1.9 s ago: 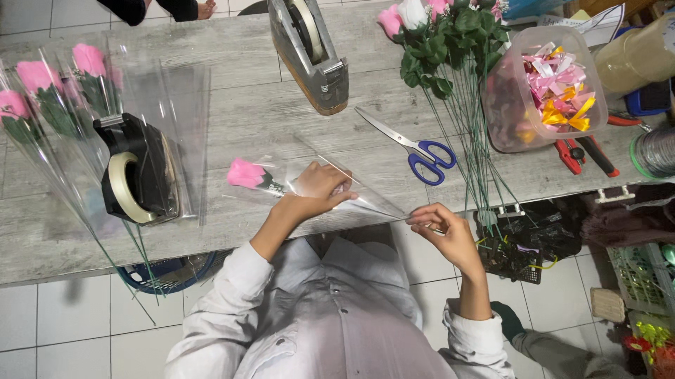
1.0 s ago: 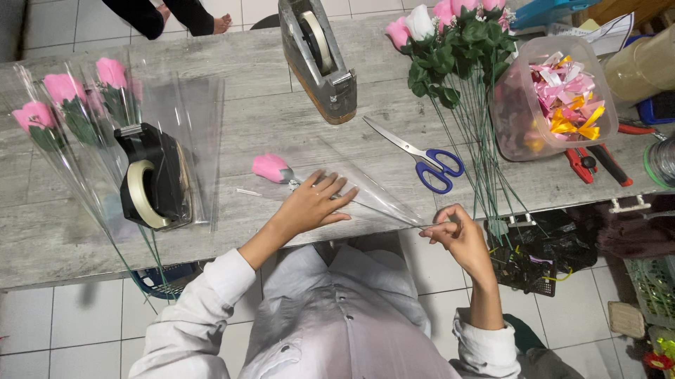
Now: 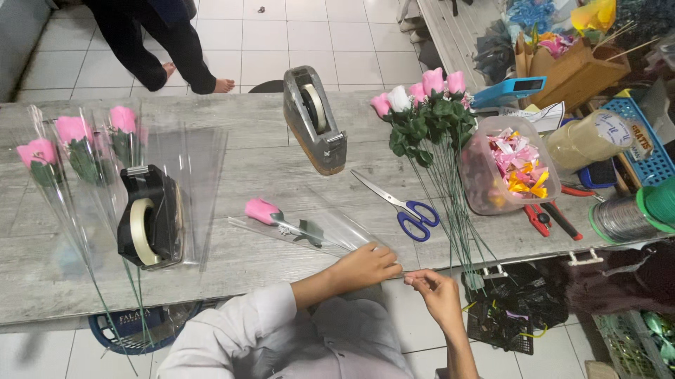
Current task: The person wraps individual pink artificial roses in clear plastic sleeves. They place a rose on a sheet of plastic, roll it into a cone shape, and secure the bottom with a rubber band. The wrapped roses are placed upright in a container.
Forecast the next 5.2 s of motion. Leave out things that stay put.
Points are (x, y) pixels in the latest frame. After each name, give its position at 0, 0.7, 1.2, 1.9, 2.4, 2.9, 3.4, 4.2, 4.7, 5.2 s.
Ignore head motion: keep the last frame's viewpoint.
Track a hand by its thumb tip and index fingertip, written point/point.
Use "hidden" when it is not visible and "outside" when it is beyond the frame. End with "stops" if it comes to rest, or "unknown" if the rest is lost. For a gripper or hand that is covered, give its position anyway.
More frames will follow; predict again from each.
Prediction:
pink artificial rose: (309, 233) (302, 243) (319, 245) (313, 244) (328, 254) (324, 249) (321, 244) (325, 242) (331, 245) (322, 245)
clear plastic wrapping sheet: (322, 228) (337, 242) (341, 244) (345, 242) (338, 252) (339, 246) (335, 240) (347, 233) (346, 244) (336, 243)
left hand: (387, 269)/(392, 270) (363, 274)/(351, 251) (328, 267)/(327, 229) (355, 271)/(352, 245) (335, 265)/(325, 246) (323, 262)/(317, 242) (316, 255)/(308, 236) (317, 254)/(309, 235) (333, 260)/(344, 232) (380, 276)/(381, 259)
right hand: (407, 280)/(406, 279) (413, 283)/(412, 284) (414, 280)/(415, 270) (417, 283)/(418, 274) (424, 288)/(424, 288) (419, 283)/(419, 277) (422, 279)/(427, 254) (430, 279)/(427, 270) (431, 276)/(431, 268) (429, 279)/(427, 273)

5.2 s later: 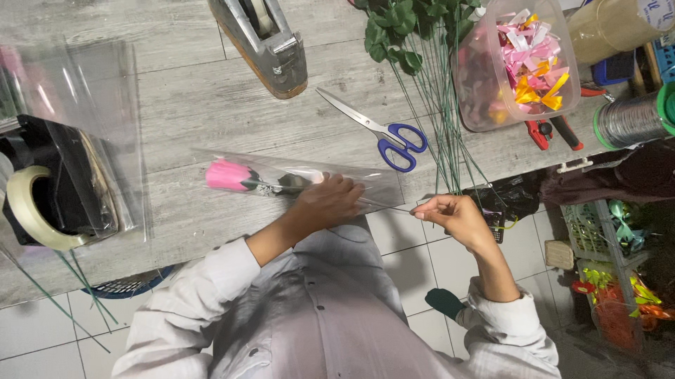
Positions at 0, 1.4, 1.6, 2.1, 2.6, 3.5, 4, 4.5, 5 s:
pink artificial rose: (292, 186) (292, 184) (292, 184) (294, 186) (298, 187) (317, 183) (311, 179) (319, 167) (313, 164)
clear plastic wrapping sheet: (308, 183) (306, 182) (307, 183) (313, 184) (318, 183) (325, 180) (323, 182) (325, 169) (319, 164)
left hand: (362, 213)/(362, 194) (358, 209)/(351, 193) (359, 209)/(353, 194) (348, 207)/(332, 185) (346, 206)/(332, 187) (309, 203)/(325, 171) (320, 194)/(326, 170) (314, 178)/(319, 157) (330, 185)/(299, 168)
right hand: (416, 216)/(415, 209) (416, 220)/(413, 216) (416, 220)/(415, 213) (421, 214)/(417, 213) (420, 219)/(415, 222) (425, 226)/(420, 223) (424, 219)/(421, 218) (427, 222)/(423, 219) (421, 228)/(417, 223)

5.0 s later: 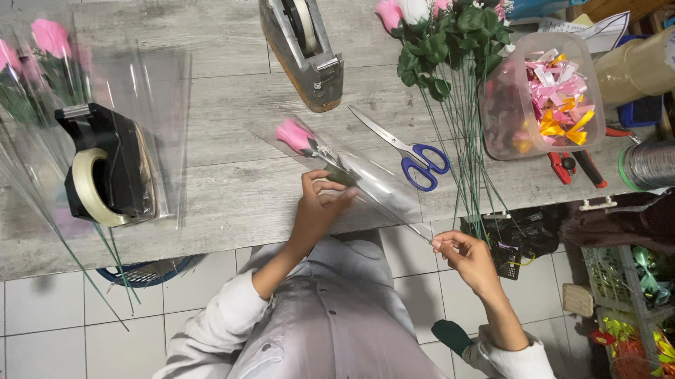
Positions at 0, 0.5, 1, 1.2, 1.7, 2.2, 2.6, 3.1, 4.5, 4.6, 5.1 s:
pink artificial rose: (340, 173) (338, 171) (320, 174) (307, 171) (303, 164) (299, 154) (295, 155) (283, 150) (299, 178) (307, 181) (309, 184)
clear plastic wrapping sheet: (345, 174) (342, 172) (320, 172) (302, 165) (298, 157) (296, 150) (294, 152) (280, 146) (289, 161) (297, 161) (308, 153)
left hand: (354, 193)/(326, 175) (397, 235)/(398, 224) (353, 185)/(351, 183) (335, 169)/(328, 160) (312, 157)/(314, 154) (308, 150)/(307, 148) (300, 147)/(303, 159) (286, 149)/(289, 142) (325, 200)/(322, 214) (323, 208)/(333, 205) (295, 217)/(340, 209)
right hand: (437, 246)/(433, 241) (431, 251)/(427, 247) (408, 258)/(405, 259) (404, 252)/(401, 253) (390, 254)/(389, 257) (383, 248)/(380, 246) (379, 244)/(375, 240) (380, 241)/(378, 237) (355, 254)/(350, 252) (351, 252)/(349, 249) (374, 217)/(365, 185)

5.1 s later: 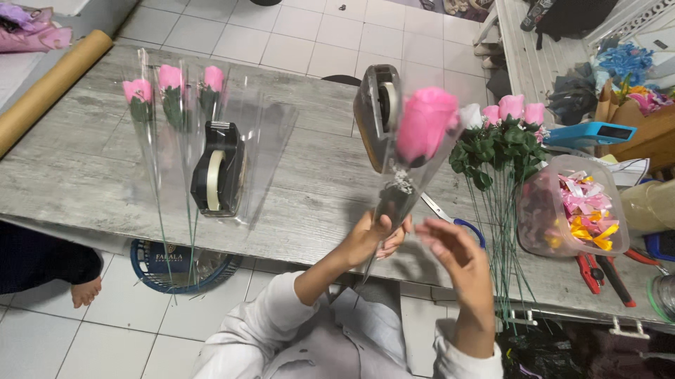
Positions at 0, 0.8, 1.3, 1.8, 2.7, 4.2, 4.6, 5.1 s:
pink artificial rose: (395, 203) (393, 185) (373, 168) (376, 184) (382, 183) (368, 226) (363, 209) (379, 213)
clear plastic wrapping sheet: (402, 181) (410, 160) (383, 140) (388, 161) (412, 161) (398, 210) (389, 194) (396, 205)
left hand: (386, 219)/(408, 233) (370, 215)/(383, 228) (350, 208)/(369, 226) (350, 221)/(366, 236) (328, 221)/(333, 242) (322, 245)/(302, 265) (322, 242)/(310, 244) (330, 242)/(317, 247)
right hand: (432, 247)/(427, 224) (375, 186)/(384, 147) (424, 111)/(430, 103) (411, 124)/(416, 127) (437, 166)/(435, 162) (357, 231)/(329, 197) (379, 193)/(367, 190) (387, 177)/(396, 143)

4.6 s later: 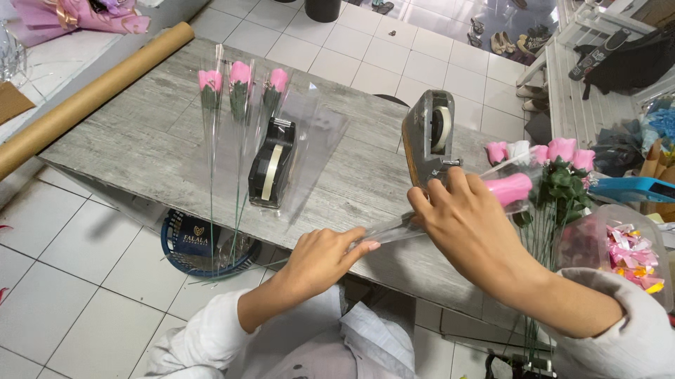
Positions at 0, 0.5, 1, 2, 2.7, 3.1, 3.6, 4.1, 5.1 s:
pink artificial rose: (420, 221) (431, 228) (436, 216) (428, 104) (473, 89) (497, 90) (465, 64) (495, 60) (523, 70)
clear plastic wrapping sheet: (448, 211) (450, 223) (466, 206) (432, 87) (468, 99) (487, 101) (455, 82) (481, 88) (507, 95)
left hand: (375, 246)/(359, 247) (380, 247)/(363, 250) (385, 239)/(368, 243) (413, 239)/(401, 205) (405, 233)/(409, 233) (396, 225)/(401, 211) (397, 222)/(404, 211) (404, 238)/(416, 238) (411, 253)/(424, 257)
right hand: (439, 208)/(429, 203) (453, 193)/(466, 164) (456, 234)/(482, 192) (402, 234)/(403, 231) (465, 156)/(473, 149) (457, 154)/(455, 158) (447, 175)/(451, 181) (466, 206)/(466, 208) (433, 241)/(449, 213)

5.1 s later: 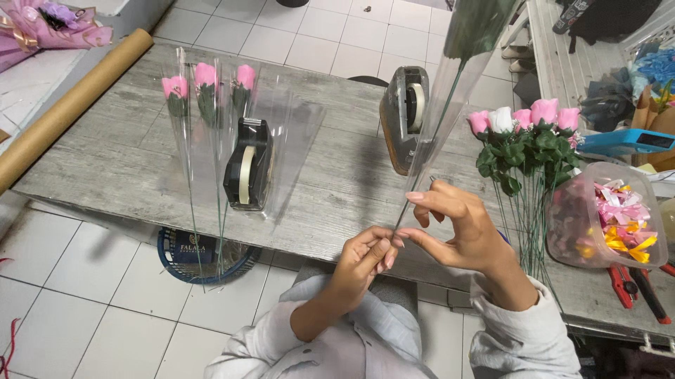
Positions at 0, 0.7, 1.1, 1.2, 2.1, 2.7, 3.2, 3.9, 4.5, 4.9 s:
pink artificial rose: (471, 34) (519, 51) (534, 50) (485, 38) (429, 36) (441, 45) (448, 39) (467, 46) (514, 56) (501, 53)
clear plastic wrapping sheet: (460, 63) (503, 73) (514, 74) (472, 66) (422, 67) (432, 75) (436, 70) (455, 74) (495, 84) (486, 80)
left hand: (387, 239)/(401, 241) (386, 233)/(395, 234) (383, 234)/(394, 237) (386, 237)/(394, 239) (386, 238)/(386, 239) (382, 236)/(376, 239) (385, 233)/(383, 234) (386, 236)/(394, 242) (389, 241)/(400, 249) (385, 242)/(400, 247)
right hand: (402, 226)/(409, 196) (393, 220)/(439, 182) (388, 226)/(462, 162) (384, 239)/(434, 160) (388, 231)/(396, 219) (386, 229)/(388, 225) (391, 227)/(391, 221) (393, 235)/(396, 228) (397, 238)/(398, 224) (395, 243)/(398, 239)

